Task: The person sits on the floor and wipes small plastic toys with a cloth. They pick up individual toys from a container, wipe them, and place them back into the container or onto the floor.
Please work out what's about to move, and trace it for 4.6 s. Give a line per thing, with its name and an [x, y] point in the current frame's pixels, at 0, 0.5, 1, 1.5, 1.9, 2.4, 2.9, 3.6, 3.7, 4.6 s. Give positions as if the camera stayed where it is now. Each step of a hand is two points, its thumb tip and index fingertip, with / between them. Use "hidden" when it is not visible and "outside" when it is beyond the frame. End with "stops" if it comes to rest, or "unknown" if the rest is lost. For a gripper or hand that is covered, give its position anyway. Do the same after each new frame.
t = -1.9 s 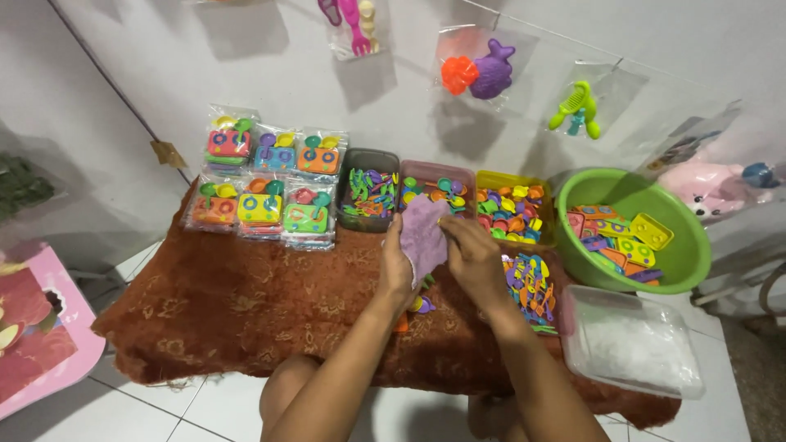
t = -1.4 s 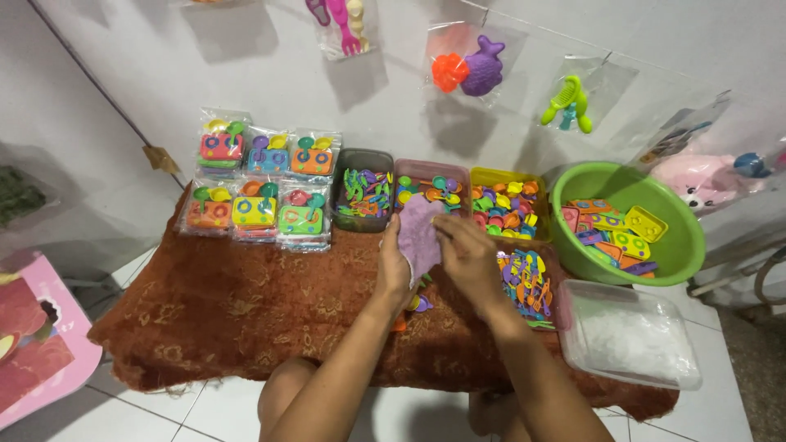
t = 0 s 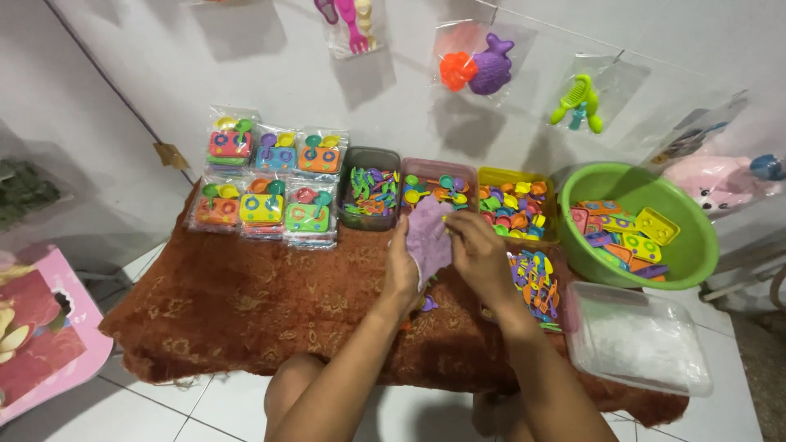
small yellow toy utensil: [445, 220] [435, 228] [428, 235] [439, 223] [442, 226] [432, 233] [443, 223] [428, 230] [439, 218] hidden
left hand: [404, 212]/[425, 205] [401, 207]/[423, 202] [401, 205]/[424, 201] [409, 199]/[413, 200] [404, 210]/[424, 205] [409, 203]/[431, 197] [409, 203]/[432, 197] [403, 203]/[416, 195] [405, 206]/[413, 201] [413, 194]/[415, 194]
right hand: [452, 230]/[445, 223] [435, 243]/[434, 234] [430, 250]/[427, 241] [441, 237]/[439, 229] [438, 236]/[441, 231] [431, 241]/[431, 239] [445, 228]/[444, 226] [431, 238]/[428, 235] [442, 226]/[439, 222] [441, 235]/[432, 230]

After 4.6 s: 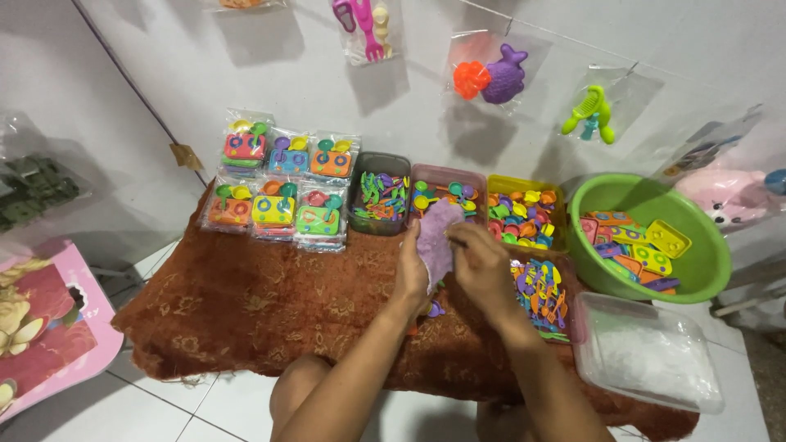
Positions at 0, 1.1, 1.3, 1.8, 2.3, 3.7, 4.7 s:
purple and white cloth: [436, 239] [429, 245] [427, 244] [427, 245] [404, 237] [445, 249] [392, 231]
small yellow toy utensil: hidden hidden hidden [453, 247] [434, 293] stops
left hand: [431, 203]/[431, 202] [415, 217]/[425, 209] [412, 221]/[422, 213] [402, 220]/[423, 212] [369, 214]/[393, 208] [430, 232]/[433, 231] [386, 209]/[381, 213]
right hand: [455, 244]/[447, 238] [451, 249]/[441, 242] [445, 253]/[437, 246] [456, 251]/[455, 241] [458, 278]/[456, 267] [660, 260]/[663, 258] [535, 288]/[530, 269]

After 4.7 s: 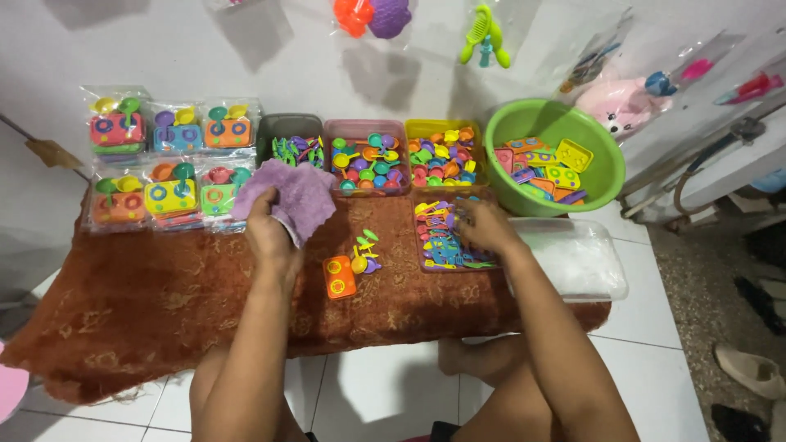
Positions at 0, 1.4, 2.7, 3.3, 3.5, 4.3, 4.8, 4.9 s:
purple and white cloth: [295, 196] [311, 202] [344, 203] [359, 202] [349, 206] [348, 200] [356, 196] [353, 194]
bunch of purple toy cutlery: hidden [470, 214] [334, 200] [348, 203] [346, 207] [351, 196] [348, 210] [348, 207]
left hand: [278, 174]/[280, 179] [301, 181]/[306, 188] [323, 196]/[329, 190] [342, 201]/[337, 196] [341, 202]/[333, 196] [302, 201]/[323, 204] [345, 209]/[336, 188] [343, 206]/[335, 185]
right hand: [461, 224]/[454, 207] [466, 208]/[463, 205] [381, 226]/[395, 235] [380, 201]/[373, 202] [369, 205]/[367, 194] [371, 190]/[372, 189] [361, 201]/[368, 193] [365, 198]/[371, 192]

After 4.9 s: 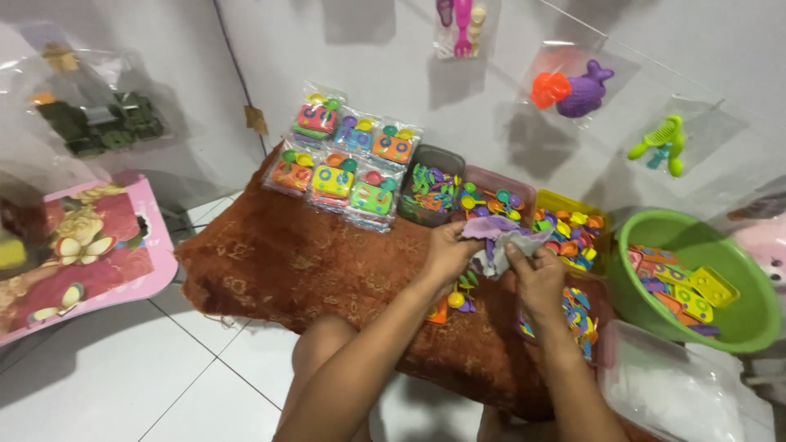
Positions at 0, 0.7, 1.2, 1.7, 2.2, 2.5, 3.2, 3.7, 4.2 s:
purple and white cloth: [500, 239] [504, 241] [501, 239] [506, 234] [500, 237] [503, 238] [507, 238] [499, 254] [497, 255]
bunch of purple toy cutlery: [490, 248] [494, 252] [491, 249] [497, 259] [490, 260] [491, 259] [495, 270] [491, 280] [485, 279]
left hand: [488, 245]/[487, 225] [494, 246]/[494, 227] [486, 235]/[486, 228] [494, 242]/[494, 232] [497, 239]/[493, 227] [491, 229]/[490, 222] [487, 242]/[491, 228] [495, 252]/[500, 234] [492, 246]/[495, 231]
right hand: [510, 247]/[515, 244] [518, 251]/[524, 245] [518, 254]/[515, 248] [529, 240]/[519, 243] [508, 255]/[507, 251] [539, 239]/[529, 236] [547, 236]/[537, 232] [513, 248]/[517, 247] [513, 250]/[514, 249]

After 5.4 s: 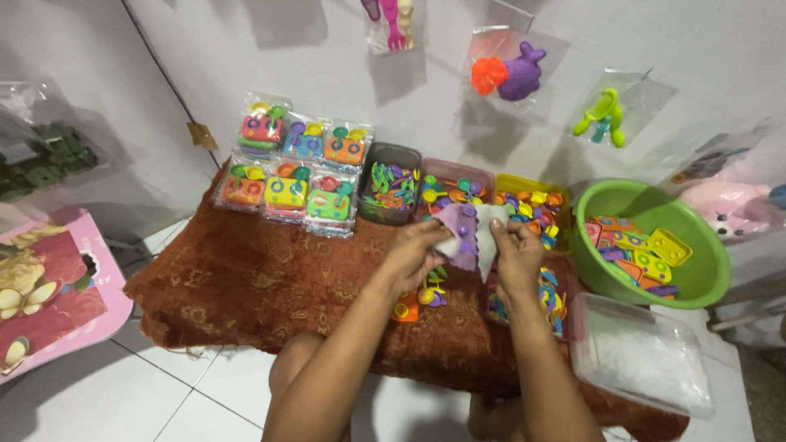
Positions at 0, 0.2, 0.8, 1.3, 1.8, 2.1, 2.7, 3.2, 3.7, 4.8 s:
purple and white cloth: [468, 237] [461, 231] [466, 235] [460, 230] [455, 224] [456, 226] [464, 230] [469, 232] [460, 232] [455, 238]
bunch of purple toy cutlery: [467, 230] [460, 211] [465, 212] [461, 208] [452, 206] hidden hidden hidden hidden hidden
right hand: [496, 221]/[498, 225] [477, 227]/[483, 227] [462, 247]/[468, 255] [465, 239]/[470, 237] [485, 235]/[484, 233] [471, 239]/[476, 235] [470, 235]/[476, 236] [479, 235]/[487, 233] [468, 246]/[473, 239] [474, 242]/[481, 228]

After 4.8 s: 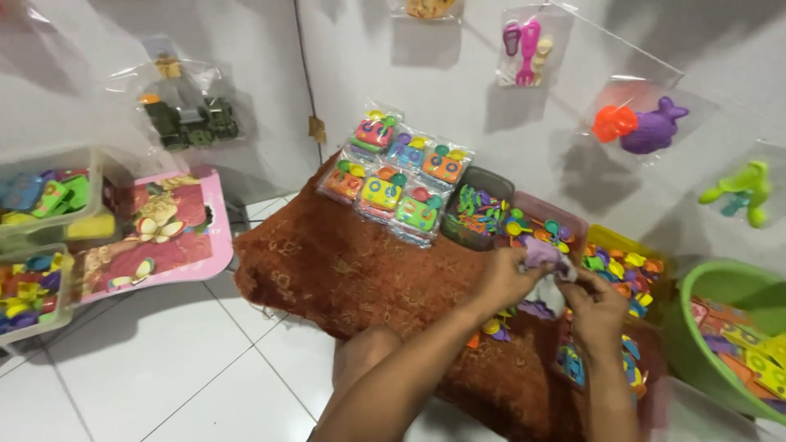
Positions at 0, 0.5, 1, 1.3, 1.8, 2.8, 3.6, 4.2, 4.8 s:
purple and white cloth: [544, 274] [553, 276] [554, 276] [547, 285] [549, 286] [550, 285] [559, 271] [557, 270] [567, 270]
left hand: [547, 272]/[540, 270] [547, 275]/[552, 258] [550, 265]/[548, 252] [556, 284]/[549, 262] [558, 283]/[546, 264] [543, 273]/[547, 262] [554, 276]/[545, 261] [556, 275]/[540, 267] [556, 274]/[552, 259]
right hand: [562, 283]/[573, 271] [577, 287]/[580, 272] [578, 289]/[585, 276] [568, 289]/[570, 286] [567, 300]/[568, 290] [557, 283]/[574, 274] [564, 278]/[574, 271] [557, 279]/[566, 270] [568, 274]/[579, 272]

